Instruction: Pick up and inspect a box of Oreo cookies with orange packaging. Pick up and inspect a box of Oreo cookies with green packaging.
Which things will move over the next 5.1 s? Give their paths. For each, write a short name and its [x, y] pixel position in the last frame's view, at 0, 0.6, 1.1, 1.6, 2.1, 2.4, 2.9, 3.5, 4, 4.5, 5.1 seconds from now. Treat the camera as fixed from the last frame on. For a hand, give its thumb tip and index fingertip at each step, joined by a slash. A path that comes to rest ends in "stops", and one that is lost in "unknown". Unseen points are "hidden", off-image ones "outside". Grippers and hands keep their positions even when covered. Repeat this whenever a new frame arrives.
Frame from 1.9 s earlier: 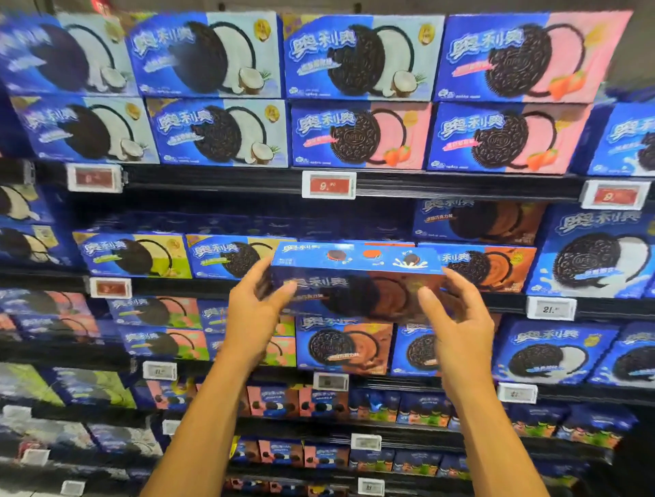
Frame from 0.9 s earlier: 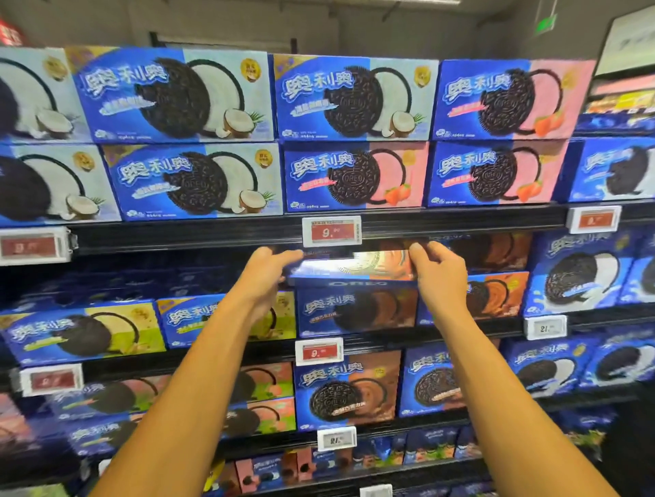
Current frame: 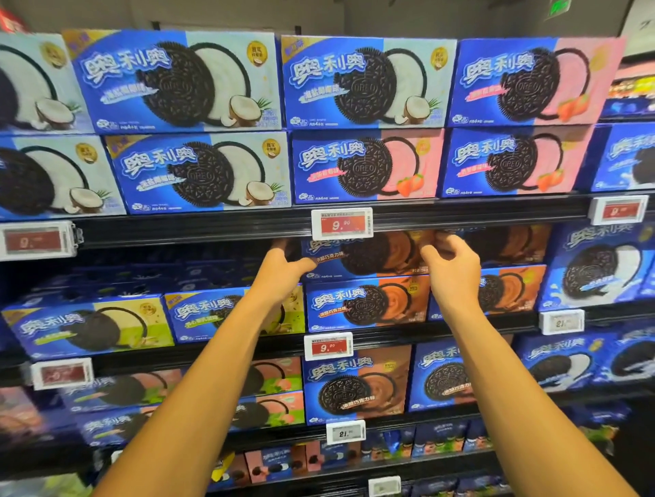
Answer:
green and blue Oreo box: [90, 328] [90, 328] [90, 328] [90, 328] [101, 324] [71, 322] [36, 384] [85, 467] outside outside outside
left hand: [313, 259]/[305, 242] [245, 306]/[245, 288] [156, 415]/[159, 397] [8, 363]/[6, 343] [14, 325]/[22, 308] outside outside outside outside outside outside
right hand: [426, 246]/[425, 240] [401, 278]/[402, 270] [299, 326]/[294, 315] [160, 315]/[162, 287] [150, 321]/[152, 296] [131, 324]/[130, 292] [84, 352]/[117, 327] [171, 469]/[193, 422] outside/[158, 476] outside/[101, 488] outside

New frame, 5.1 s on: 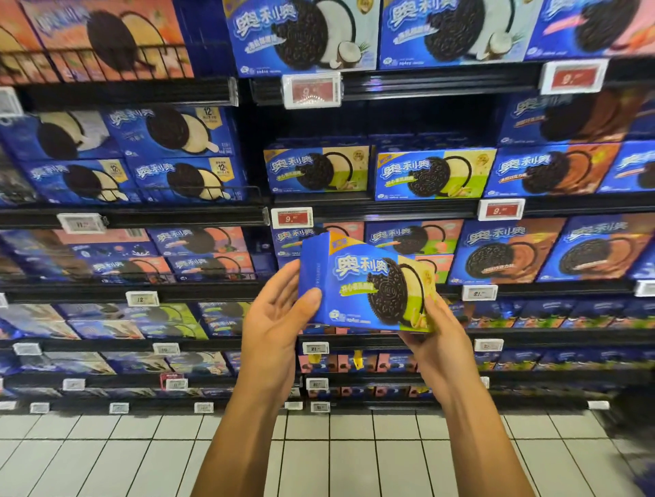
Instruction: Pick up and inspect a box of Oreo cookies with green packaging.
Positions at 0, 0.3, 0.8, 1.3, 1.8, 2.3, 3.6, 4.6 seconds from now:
green and blue Oreo box: [366, 284] [383, 298] [380, 293] [383, 276] [364, 258] [357, 266] [408, 253] [396, 260]
left hand: [321, 293]/[308, 261] [371, 311]/[359, 275] [349, 298]/[332, 265] [305, 290]/[305, 269] [300, 282]/[304, 264] [318, 285]/[323, 270] [324, 259]/[316, 236] [298, 249]/[315, 232]
right hand: [422, 299]/[411, 283] [406, 321]/[389, 315] [425, 316]/[413, 309] [469, 289]/[456, 271] [409, 294]/[417, 253] [364, 319]/[390, 257] [498, 283]/[478, 254] [494, 275]/[470, 264]

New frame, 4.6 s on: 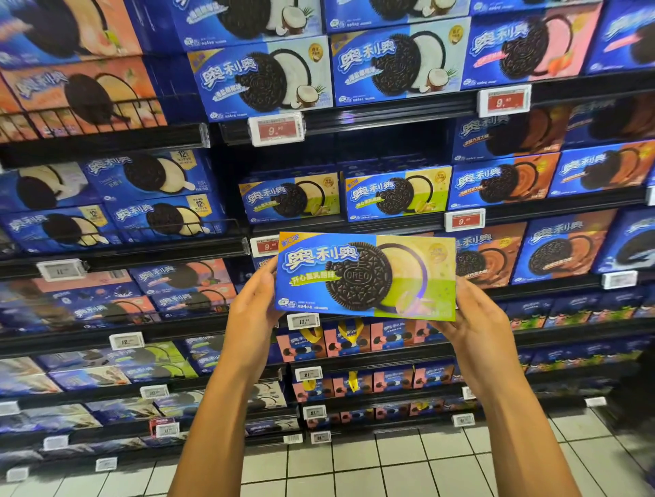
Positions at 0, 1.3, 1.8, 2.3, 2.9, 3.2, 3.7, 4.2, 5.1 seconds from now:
green and blue Oreo box: [365, 276] [361, 276] [360, 282] [355, 275] [374, 274] [369, 270] [352, 274] [341, 271] [345, 274]
left hand: [272, 274]/[288, 257] [262, 275]/[293, 274] [282, 276]/[297, 300] [279, 283]/[294, 275] [330, 281]/[313, 257] [349, 274]/[346, 260] [282, 276]/[307, 262] [277, 282]/[292, 276] [326, 277]/[323, 258]
right hand: [456, 281]/[434, 272] [451, 265]/[447, 250] [443, 260]/[427, 256] [444, 267]/[424, 263] [420, 265]/[410, 247] [395, 268]/[396, 242] [419, 265]/[444, 241] [420, 279]/[432, 253] [377, 278]/[371, 252]

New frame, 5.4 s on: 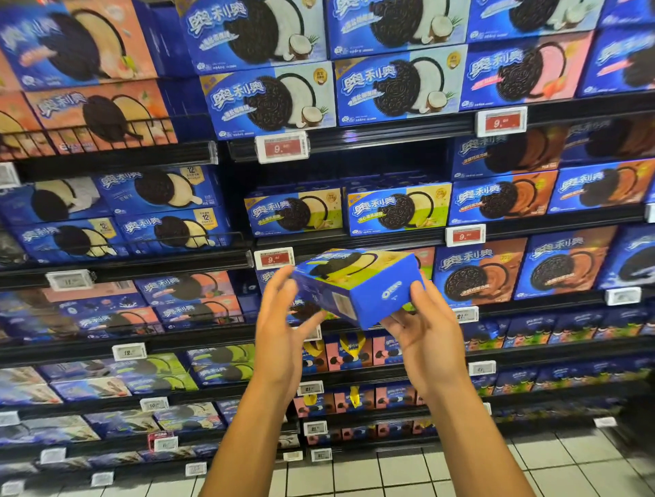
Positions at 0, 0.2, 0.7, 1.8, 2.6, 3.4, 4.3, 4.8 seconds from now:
green and blue Oreo box: [356, 286] [354, 289] [349, 264] [362, 271] [354, 273] [357, 274] [339, 297] [358, 294]
left hand: [292, 285]/[293, 271] [270, 286]/[286, 281] [282, 292]/[277, 270] [322, 305]/[277, 257] [283, 306]/[261, 278] [283, 306]/[258, 280] [250, 302]/[256, 292] [255, 310]/[271, 294]
right hand: [414, 286]/[396, 267] [437, 284]/[415, 263] [432, 270]/[420, 259] [426, 280]/[429, 258] [421, 291]/[438, 259] [424, 299]/[448, 271] [420, 295]/[425, 276] [458, 297]/[431, 278]

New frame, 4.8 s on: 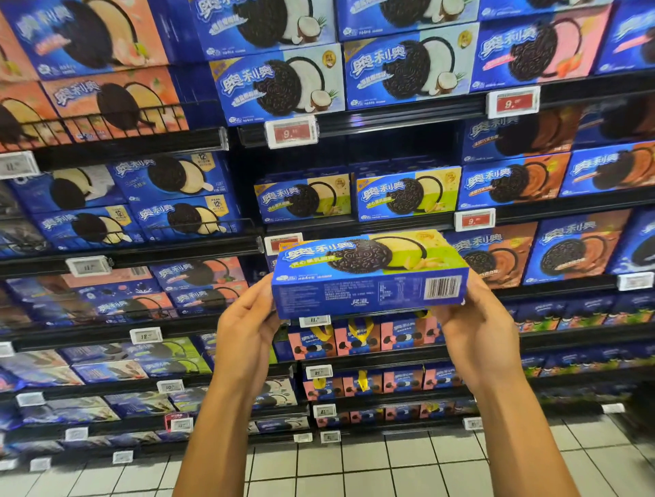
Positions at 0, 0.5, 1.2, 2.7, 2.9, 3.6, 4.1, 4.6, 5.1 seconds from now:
green and blue Oreo box: [368, 274] [365, 281] [360, 278] [367, 261] [367, 257] [335, 261] [322, 249] [316, 257] [334, 257]
left hand: [269, 289]/[283, 275] [271, 283]/[291, 281] [266, 273]/[288, 277] [343, 294]/[312, 222] [362, 304]/[320, 219] [281, 291]/[247, 242] [265, 266]/[278, 252] [271, 267]/[284, 256] [275, 244]/[249, 219]
right hand: [467, 276]/[440, 258] [468, 272]/[437, 267] [460, 269]/[432, 268] [421, 278]/[414, 260] [405, 282]/[393, 271] [425, 252]/[423, 232] [364, 275]/[397, 216] [352, 293]/[376, 226] [418, 262]/[411, 239]

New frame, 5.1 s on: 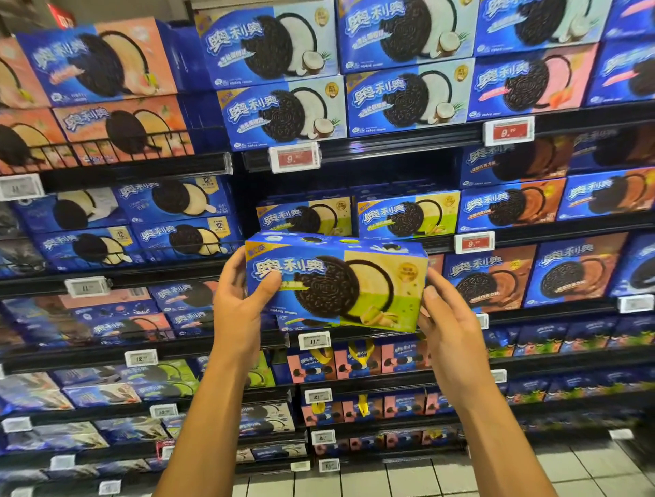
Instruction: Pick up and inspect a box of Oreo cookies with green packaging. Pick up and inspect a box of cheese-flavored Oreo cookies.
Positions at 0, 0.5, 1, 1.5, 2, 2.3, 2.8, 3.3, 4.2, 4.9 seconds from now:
green and blue Oreo box: [337, 283] [362, 266] [302, 250] [299, 215] [298, 226] [302, 227] stops
left hand: [278, 270]/[252, 244] [304, 280]/[276, 232] [262, 259]/[244, 235] [265, 216]/[250, 203] [267, 224]/[252, 206] [270, 223]/[251, 205] [266, 223]/[255, 211] [209, 248]/[217, 244] [113, 219]/[105, 201] [129, 212]/[128, 197]
right hand: [421, 289]/[414, 266] [430, 295]/[423, 272] [355, 248]/[359, 240] [339, 207]/[339, 221] [334, 227]/[338, 224] [339, 230]/[352, 212] [337, 232]/[348, 212] [326, 228]/[324, 215] [220, 197]/[243, 182] [214, 194]/[213, 202]

